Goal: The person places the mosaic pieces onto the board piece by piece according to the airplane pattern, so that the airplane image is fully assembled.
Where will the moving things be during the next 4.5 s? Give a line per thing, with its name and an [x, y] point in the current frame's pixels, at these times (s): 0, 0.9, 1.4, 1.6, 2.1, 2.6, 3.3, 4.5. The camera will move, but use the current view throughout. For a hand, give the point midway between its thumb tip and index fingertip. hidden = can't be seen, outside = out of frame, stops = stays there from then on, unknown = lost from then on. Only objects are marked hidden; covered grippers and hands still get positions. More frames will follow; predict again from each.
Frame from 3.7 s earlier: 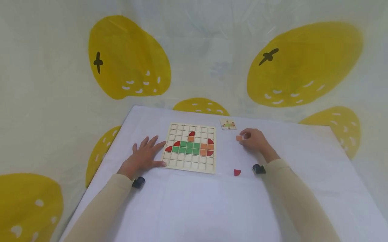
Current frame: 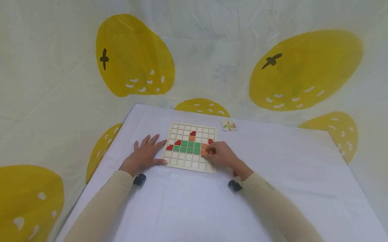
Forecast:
orange square mosaic tile: [204, 153] [191, 157] stops
red quarter-circle mosaic tile: [235, 174] [235, 174] [235, 174] [235, 174] [235, 174] [235, 174] [236, 173] [228, 171]
right hand: [208, 156] [194, 158] [192, 159] [193, 160] [207, 159] [237, 168] [237, 174] [233, 173]

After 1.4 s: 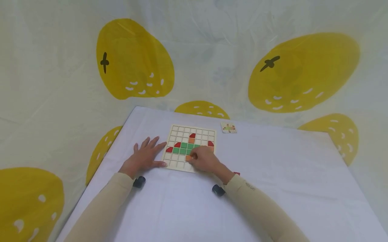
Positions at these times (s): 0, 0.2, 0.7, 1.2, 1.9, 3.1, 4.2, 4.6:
red quarter-circle mosaic tile: [237, 174] [237, 174] [237, 174] [237, 174] [235, 175] [227, 173] [210, 172] [202, 170]
right hand: [192, 161] [192, 161] [207, 161] [236, 170] [237, 176] [232, 175] [213, 175] [206, 173]

